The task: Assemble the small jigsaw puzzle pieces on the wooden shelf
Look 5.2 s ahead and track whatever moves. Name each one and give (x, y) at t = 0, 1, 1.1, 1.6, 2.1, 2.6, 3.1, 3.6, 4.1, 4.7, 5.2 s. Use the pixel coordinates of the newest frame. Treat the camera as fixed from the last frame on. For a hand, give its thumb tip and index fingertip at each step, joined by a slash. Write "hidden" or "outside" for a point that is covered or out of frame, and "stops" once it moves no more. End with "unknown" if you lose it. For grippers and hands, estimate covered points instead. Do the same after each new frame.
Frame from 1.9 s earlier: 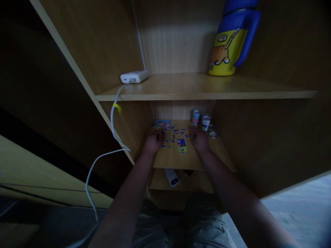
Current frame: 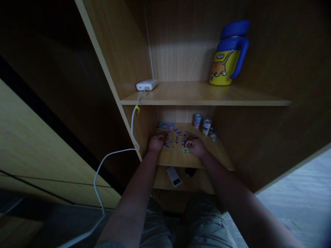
left hand: (161, 140)/(166, 141) (177, 148)/(180, 148) (175, 146)/(179, 145) (177, 143)/(179, 144) (166, 140)/(170, 138) (163, 140)/(167, 138) (172, 144)/(175, 145) (171, 143)/(174, 146) (173, 140)/(174, 138) (178, 138)/(178, 137) (178, 139)/(177, 137)
right hand: (188, 146)/(185, 149) (189, 144)/(188, 146) (189, 144)/(188, 146) (188, 143)/(186, 146) (190, 144)/(187, 147) (190, 144)/(188, 147) (190, 144)/(188, 146) (190, 144)/(188, 147) (199, 138)/(194, 139) (201, 138)/(197, 138) (207, 136)/(205, 136)

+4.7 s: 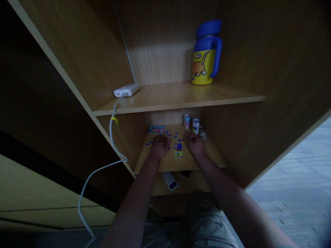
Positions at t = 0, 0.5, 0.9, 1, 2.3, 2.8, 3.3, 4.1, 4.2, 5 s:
left hand: (169, 142)/(169, 141) (169, 143)/(169, 141) (160, 139)/(161, 133) unknown
right hand: (191, 139)/(188, 140) (197, 136)/(196, 137) (195, 144)/(194, 145) (192, 146)/(189, 145) (184, 141)/(187, 144) stops

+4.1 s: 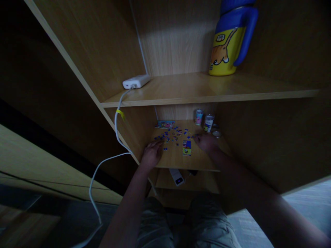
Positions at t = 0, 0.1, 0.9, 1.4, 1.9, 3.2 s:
small blue jigsaw piece: (165, 149) (165, 149) (166, 149) (166, 149) (167, 149) (171, 143)
left hand: (159, 149)/(164, 144) (162, 148)/(165, 145) (167, 150)/(165, 141) (168, 150)/(163, 142) (168, 151)/(164, 143) (171, 144)/(166, 135)

